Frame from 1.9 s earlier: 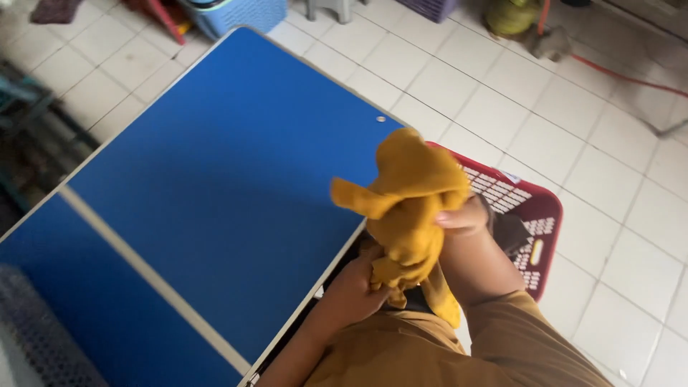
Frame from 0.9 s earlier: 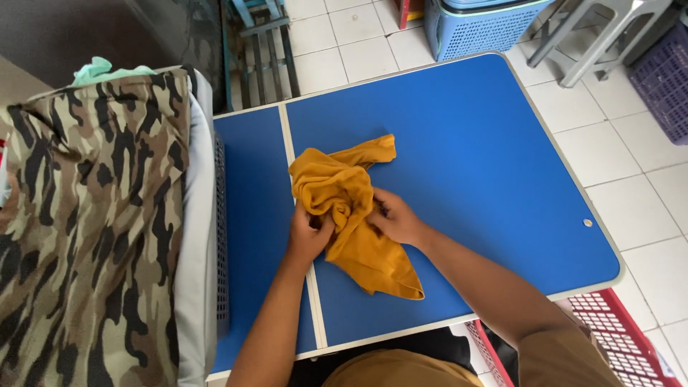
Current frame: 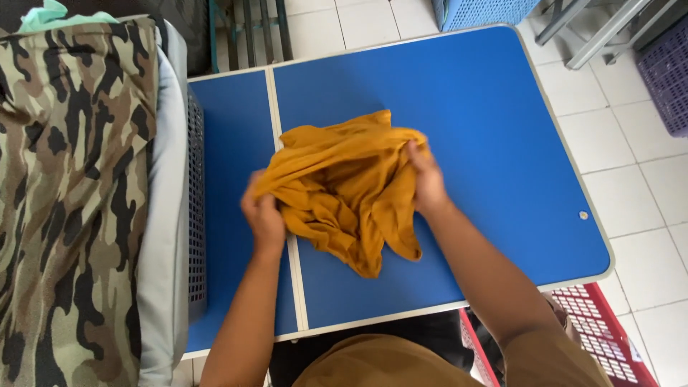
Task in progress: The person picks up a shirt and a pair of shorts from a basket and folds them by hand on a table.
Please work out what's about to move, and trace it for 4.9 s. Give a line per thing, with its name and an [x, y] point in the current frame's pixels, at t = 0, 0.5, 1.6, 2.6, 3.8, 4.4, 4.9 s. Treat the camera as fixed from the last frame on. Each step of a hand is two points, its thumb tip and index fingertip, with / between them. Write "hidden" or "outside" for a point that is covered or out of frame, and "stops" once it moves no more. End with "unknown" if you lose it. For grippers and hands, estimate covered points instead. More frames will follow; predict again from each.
mustard yellow long-sleeved shirt: [346, 188] [347, 185] [390, 183] [329, 178] [335, 186] [334, 177] [358, 171]
left hand: [273, 189]/[274, 173] [281, 178]/[261, 178] [328, 208]/[330, 190] [366, 238]/[324, 169] [244, 214]/[247, 150] [314, 200]/[314, 197] [279, 184]/[229, 151]
right hand: [407, 134]/[396, 128] [436, 133]/[442, 126] [428, 180]/[437, 167] [349, 241]/[339, 180] [455, 125]/[445, 127] [425, 133]/[420, 139] [502, 118]/[496, 88]

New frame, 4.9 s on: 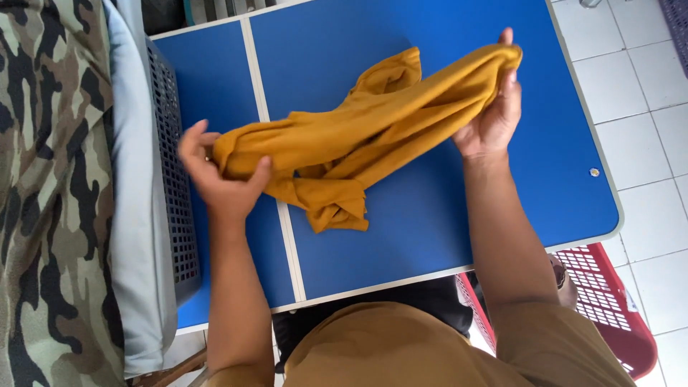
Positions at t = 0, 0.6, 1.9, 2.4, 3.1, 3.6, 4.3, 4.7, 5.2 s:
mustard yellow long-sleeved shirt: [349, 140] [340, 138] [344, 120] [342, 114] [349, 114] [367, 160] [332, 190] [340, 217] [331, 210]
left hand: [264, 159]/[203, 125] [212, 142]/[226, 157] [274, 142]/[264, 126] [296, 159]/[290, 155] [311, 198]/[359, 187] [331, 199]/[296, 140] [329, 235]/[320, 226] [367, 226]/[348, 171] [275, 149]/[256, 119]
right hand: [512, 70]/[506, 33] [464, 68]/[475, 71] [405, 104]/[401, 107] [366, 143]/[361, 139] [337, 184]/[338, 136] [381, 208]/[353, 188] [386, 144]/[376, 119] [401, 198]/[379, 172] [370, 176]/[346, 161]

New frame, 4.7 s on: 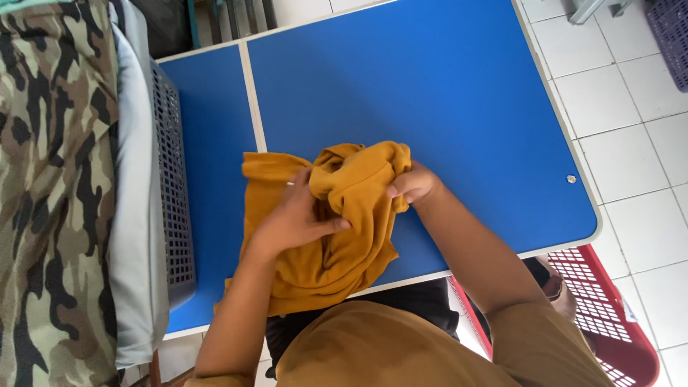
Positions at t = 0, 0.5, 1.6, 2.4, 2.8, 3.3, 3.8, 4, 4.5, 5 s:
mustard yellow long-sleeved shirt: [328, 220] [320, 214] [316, 227] [331, 174] [328, 166] [326, 168] [325, 169] [324, 185] [337, 192] [332, 188]
left hand: [352, 228]/[336, 176] [266, 156]/[250, 128] [308, 226]/[310, 216] [274, 267]/[279, 246] [314, 228]/[281, 201] [301, 254]/[296, 256] [309, 256]/[313, 242] [303, 303]/[310, 278] [269, 136]/[264, 133] [271, 135]/[274, 143]
right hand: [388, 203]/[366, 178] [356, 181]/[334, 168] [357, 197]/[358, 220] [422, 244]/[418, 205] [365, 214]/[390, 199] [387, 216]/[386, 216] [365, 225]/[357, 214] [393, 263]/[381, 256] [365, 131]/[374, 106] [398, 100]/[396, 99]

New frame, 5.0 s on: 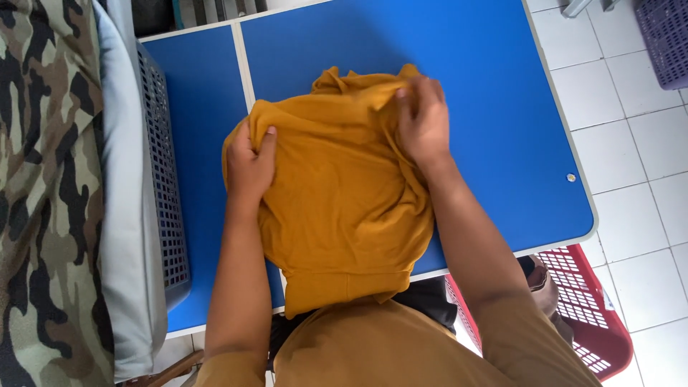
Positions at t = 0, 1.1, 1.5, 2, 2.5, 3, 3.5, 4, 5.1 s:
left hand: [271, 125]/[274, 134] [262, 129]/[247, 125] [248, 120]/[259, 141] [298, 160]/[285, 173] [242, 121]/[235, 113] [245, 127]/[273, 145] [252, 144]/[229, 152] [262, 147]/[255, 160] [246, 148]/[234, 97]
right hand: [405, 91]/[403, 91] [391, 120]/[402, 102] [406, 94]/[420, 64] [380, 123]/[396, 113] [382, 105]/[399, 79] [398, 132]/[386, 135] [384, 127]/[386, 108] [378, 132]/[398, 121] [404, 119]/[383, 92]

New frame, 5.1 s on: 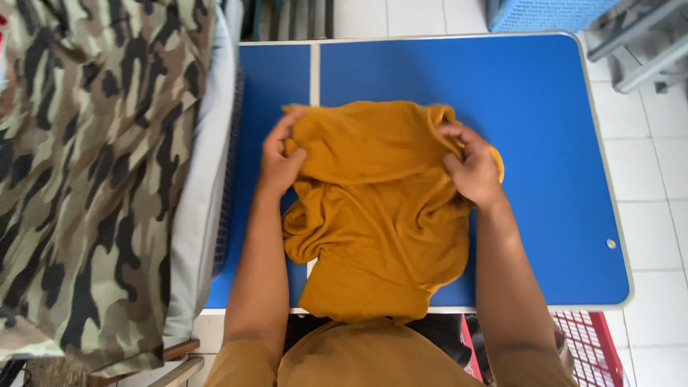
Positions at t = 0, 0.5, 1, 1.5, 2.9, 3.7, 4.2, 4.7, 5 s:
mustard yellow long-sleeved shirt: [376, 204] [376, 203] [377, 200] [375, 175] [379, 184] [381, 186] [387, 181] [388, 182] [392, 185]
left hand: [301, 154]/[303, 109] [310, 156]/[292, 111] [344, 168]/[329, 158] [315, 181]/[291, 160] [297, 227]/[304, 219] [304, 165]/[270, 153] [271, 125]/[270, 137] [303, 132]/[302, 122] [309, 155]/[287, 165]
right hand: [452, 157]/[438, 129] [439, 155]/[452, 129] [420, 172]/[426, 165] [439, 173]/[461, 161] [440, 242]/[435, 226] [456, 157]/[484, 150] [491, 140]/[489, 143] [483, 141]/[496, 131] [459, 137]/[462, 131]

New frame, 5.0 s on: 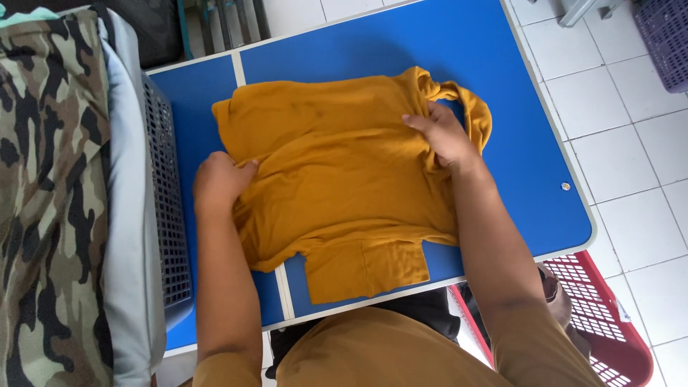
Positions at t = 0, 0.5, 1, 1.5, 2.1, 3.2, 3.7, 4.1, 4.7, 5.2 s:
mustard yellow long-sleeved shirt: [344, 177] [343, 160] [347, 171] [347, 179] [343, 169] [342, 166] [351, 162] [350, 168] [356, 168] [356, 172]
left hand: [256, 166]/[237, 181] [244, 150]/[217, 160] [234, 131]/[222, 137] [271, 141]/[273, 145] [243, 125]/[232, 130] [186, 176]/[193, 165] [307, 223]/[287, 191] [312, 247]/[285, 194] [299, 246]/[284, 223] [320, 285]/[327, 284]
right hand: [396, 115]/[399, 107] [450, 98]/[434, 70] [436, 93]/[437, 88] [404, 117]/[405, 121] [416, 87]/[429, 74] [425, 111]/[434, 91] [377, 225]/[375, 191] [424, 216]/[433, 180] [475, 189]/[487, 178] [431, 269]/[422, 258]

